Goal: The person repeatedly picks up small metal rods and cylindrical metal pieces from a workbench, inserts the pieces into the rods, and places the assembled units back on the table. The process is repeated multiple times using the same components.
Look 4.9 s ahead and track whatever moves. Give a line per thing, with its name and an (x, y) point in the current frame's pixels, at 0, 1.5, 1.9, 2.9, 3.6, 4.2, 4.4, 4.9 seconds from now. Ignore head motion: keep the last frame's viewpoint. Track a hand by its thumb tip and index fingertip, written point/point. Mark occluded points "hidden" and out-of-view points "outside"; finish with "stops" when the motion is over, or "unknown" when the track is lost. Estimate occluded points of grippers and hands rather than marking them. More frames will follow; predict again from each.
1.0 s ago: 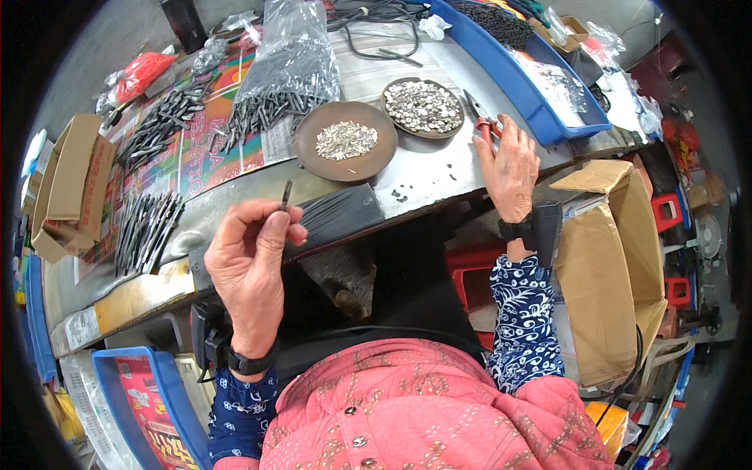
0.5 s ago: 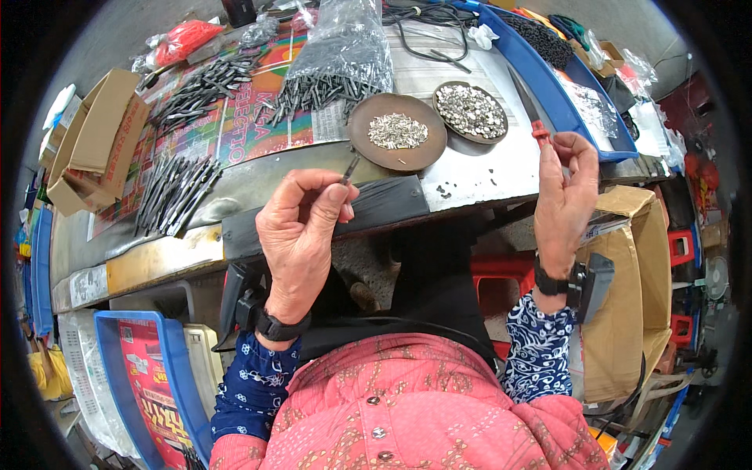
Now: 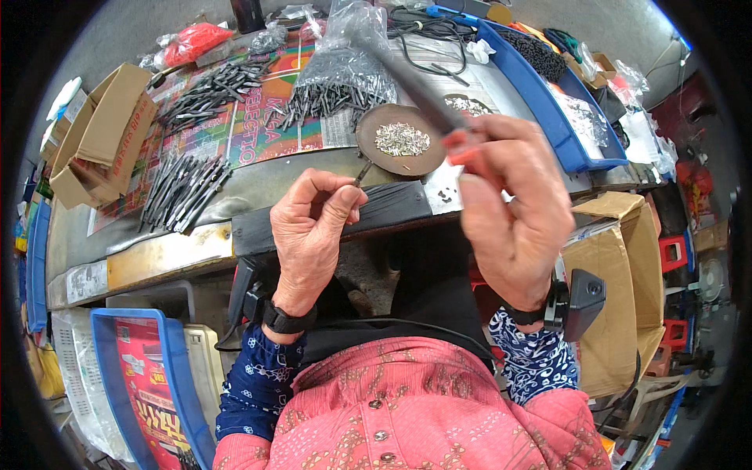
red-handled pliers: (461, 143) (517, 146) stops
thin dark metal rod: (361, 176) (359, 174) (365, 179) (382, 199) (379, 212) (372, 210) (372, 212) (366, 207)
small silver metal piece: hidden hidden hidden (382, 218) (371, 230) (366, 226) (366, 228) hidden
left hand: (355, 188)/(353, 187) (354, 188)/(352, 182) (357, 193)/(358, 184) (369, 223)/(372, 207) (364, 237)/(368, 221) (361, 236)/(364, 221) (360, 237)/(363, 223) (354, 231)/(357, 219)
right hand: (454, 175)/(455, 160) (511, 156)/(528, 154) (472, 157)/(477, 139) (394, 220)/(396, 206) (375, 232)/(394, 203) (372, 233)/(384, 220) (374, 228)/(381, 217) (363, 226)/(374, 212)

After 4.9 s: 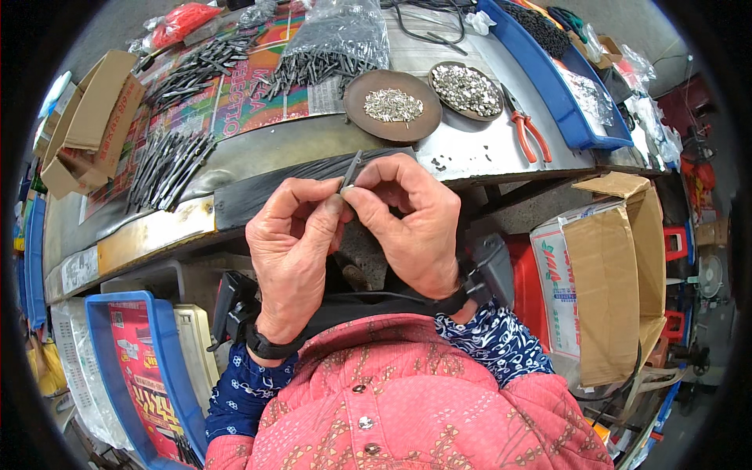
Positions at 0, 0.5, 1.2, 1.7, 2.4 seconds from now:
thin dark metal rod: (350, 174) (350, 173) (346, 177) (342, 178) (335, 180)
left hand: (337, 200)/(341, 186) (338, 202)/(341, 191) (330, 205)/(333, 192) (329, 211)/(333, 201) (324, 210)/(327, 199)
right hand: (347, 194)/(359, 179) (346, 193)/(357, 190) (326, 192)/(357, 138) (334, 194)/(363, 165) (322, 200)/(349, 196)

